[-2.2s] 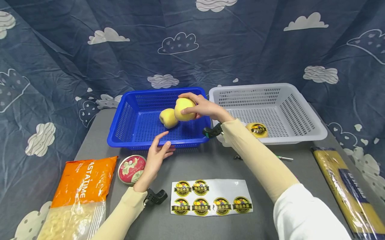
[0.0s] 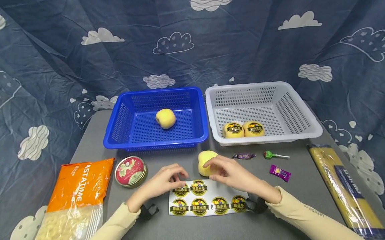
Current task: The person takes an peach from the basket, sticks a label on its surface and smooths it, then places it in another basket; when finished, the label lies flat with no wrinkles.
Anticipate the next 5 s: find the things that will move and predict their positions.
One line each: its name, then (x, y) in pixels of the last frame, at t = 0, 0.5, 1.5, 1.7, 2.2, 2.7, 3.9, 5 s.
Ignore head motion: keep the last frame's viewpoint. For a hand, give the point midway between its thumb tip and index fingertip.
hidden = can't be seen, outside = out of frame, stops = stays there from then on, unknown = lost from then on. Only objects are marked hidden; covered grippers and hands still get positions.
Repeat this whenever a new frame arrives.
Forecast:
round black and gold sticker: (199, 187) (198, 189) (206, 173) (209, 164) stops
left hand: (193, 178) (194, 191) (196, 187) (201, 175) (214, 162) (212, 161) (213, 164) (214, 161)
right hand: (212, 172) (207, 196) (214, 172) (217, 163) (217, 161) (215, 161) (216, 155) (217, 158)

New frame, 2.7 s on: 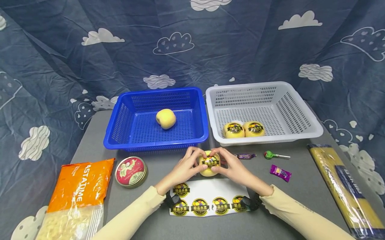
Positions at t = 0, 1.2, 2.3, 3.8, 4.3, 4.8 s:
round black and gold sticker: (211, 161) (209, 164) (209, 163) (211, 164) (213, 163) (217, 166)
left hand: (212, 161) (214, 164) (214, 161) (211, 158) (218, 161) (225, 166)
right hand: (216, 161) (217, 156) (217, 158) (219, 156) (235, 153) (286, 139)

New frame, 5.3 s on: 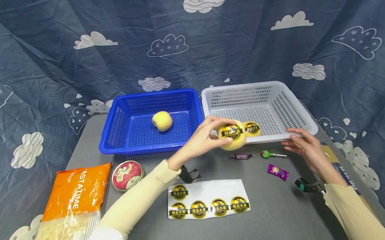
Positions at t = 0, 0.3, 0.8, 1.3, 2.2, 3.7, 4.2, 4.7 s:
yellow peach: (232, 135) (231, 114) (231, 110) (234, 116) stops
round black and gold sticker: (232, 132) (232, 109) (233, 104) (237, 110) stops
left hand: (238, 132) (239, 109) (240, 105) (234, 111) (220, 100) (167, 138) stops
right hand: (294, 133) (294, 133) (293, 134) (294, 134) (295, 132) (170, 103) (164, 114) (165, 119)

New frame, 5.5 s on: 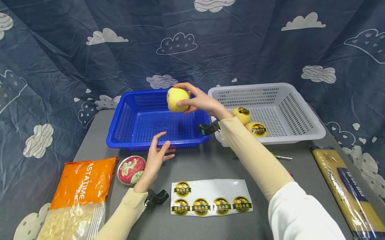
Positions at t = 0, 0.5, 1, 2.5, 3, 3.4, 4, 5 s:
yellow peach: (178, 100) (207, 129) (211, 164) stops
round black and gold sticker: (182, 189) (182, 189) (182, 189) (182, 189) (182, 192) (185, 194) (211, 164) (213, 164)
left hand: (173, 137) (173, 137) (174, 137) (185, 188) (187, 192) (186, 191) (205, 165) (214, 161)
right hand: (182, 97) (212, 125) (215, 160) (197, 185) (192, 189) (197, 187) (221, 159) (219, 163)

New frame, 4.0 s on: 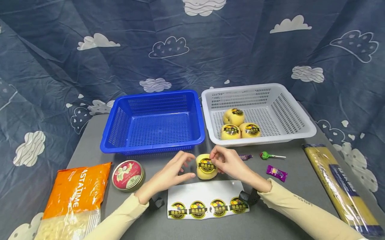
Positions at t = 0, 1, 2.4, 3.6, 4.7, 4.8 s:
left hand: (201, 166) (210, 163) (210, 167) (209, 163) stops

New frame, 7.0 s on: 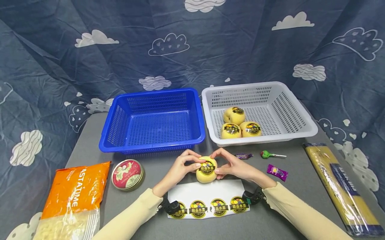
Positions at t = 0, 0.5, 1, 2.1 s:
yellow peach: (207, 170) (207, 170) (223, 143) (224, 114)
round black and gold sticker: (207, 168) (207, 168) (220, 139) (227, 108)
left hand: (208, 162) (218, 167) (231, 140) (233, 110)
right hand: (218, 163) (248, 153) (286, 136) (288, 135)

